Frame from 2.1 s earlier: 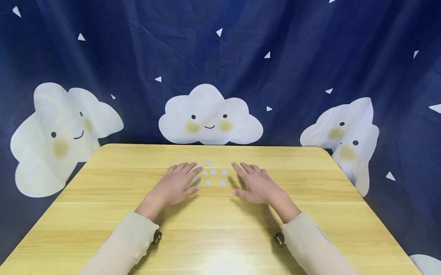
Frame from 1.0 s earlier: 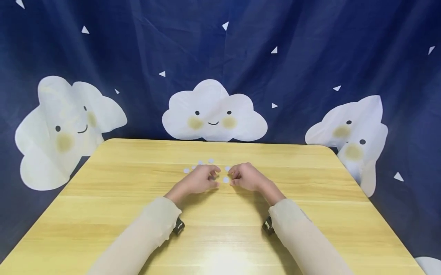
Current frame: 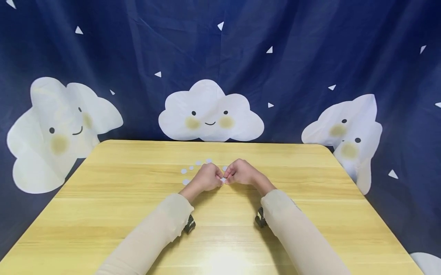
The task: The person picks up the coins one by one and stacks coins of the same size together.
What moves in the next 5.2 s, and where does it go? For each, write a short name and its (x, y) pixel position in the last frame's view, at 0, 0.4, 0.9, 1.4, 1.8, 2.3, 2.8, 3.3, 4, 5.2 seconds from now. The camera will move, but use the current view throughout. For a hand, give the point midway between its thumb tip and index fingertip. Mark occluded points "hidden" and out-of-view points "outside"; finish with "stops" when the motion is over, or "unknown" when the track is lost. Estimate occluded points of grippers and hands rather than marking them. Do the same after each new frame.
silver coin: (224, 180) (223, 181) (223, 184) (223, 190) (223, 195) stops
right hand: (224, 182) (224, 182) (224, 186) (224, 192) (223, 197) (222, 201) stops

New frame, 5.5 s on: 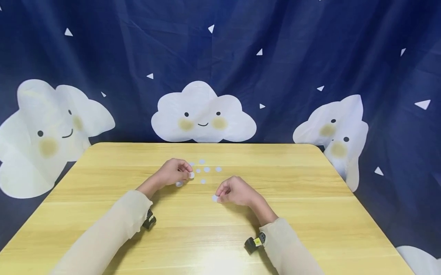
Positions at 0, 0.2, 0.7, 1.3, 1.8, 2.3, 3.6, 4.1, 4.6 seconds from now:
silver coin: (192, 175) (192, 176) (199, 184) (206, 195) (212, 197) stops
left hand: (189, 175) (188, 176) (195, 184) (203, 195) (209, 197) (211, 198) (210, 201) stops

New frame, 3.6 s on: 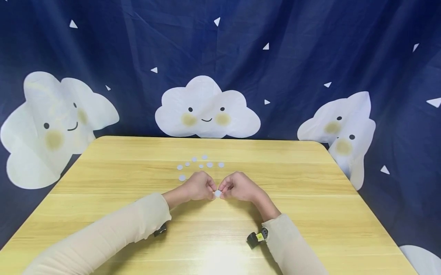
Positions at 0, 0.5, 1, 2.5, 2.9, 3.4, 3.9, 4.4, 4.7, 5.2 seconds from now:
right hand: (220, 196) (220, 196) (220, 196) (219, 196) (219, 196) (222, 179) (222, 165) (221, 163) (219, 165) (218, 167)

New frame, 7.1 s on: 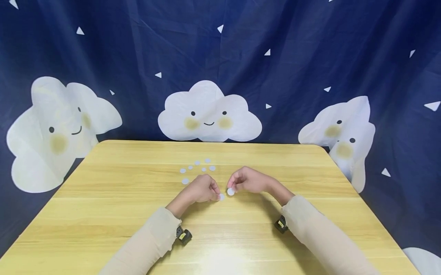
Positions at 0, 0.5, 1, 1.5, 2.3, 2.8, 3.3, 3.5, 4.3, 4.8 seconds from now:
silver coin: (231, 192) (227, 197) (225, 197) stops
right hand: (229, 190) (226, 196) (226, 196) (224, 197) (226, 199) (224, 200) stops

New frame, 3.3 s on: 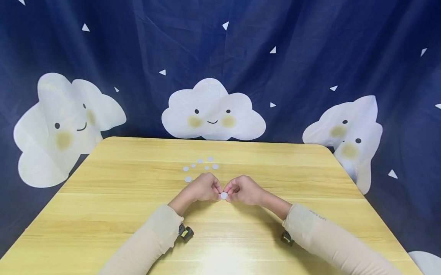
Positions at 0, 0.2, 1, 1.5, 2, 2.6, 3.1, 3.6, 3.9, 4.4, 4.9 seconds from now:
left hand: (218, 199) (218, 199) (218, 198) (218, 199) (219, 199) (214, 190) (193, 177) (187, 180) (188, 181) (187, 180) (191, 179)

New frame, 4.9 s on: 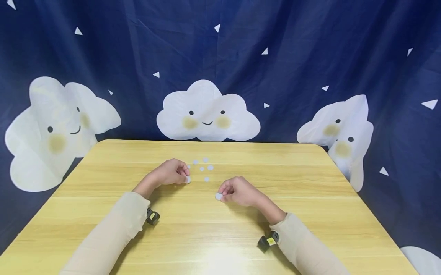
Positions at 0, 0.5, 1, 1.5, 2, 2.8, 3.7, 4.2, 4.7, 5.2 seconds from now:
silver coin: (188, 180) (193, 180) (200, 189) (208, 195) (216, 196) stops
left hand: (185, 180) (190, 180) (196, 189) (205, 195) (212, 195) (215, 195) (213, 194) (214, 198) stops

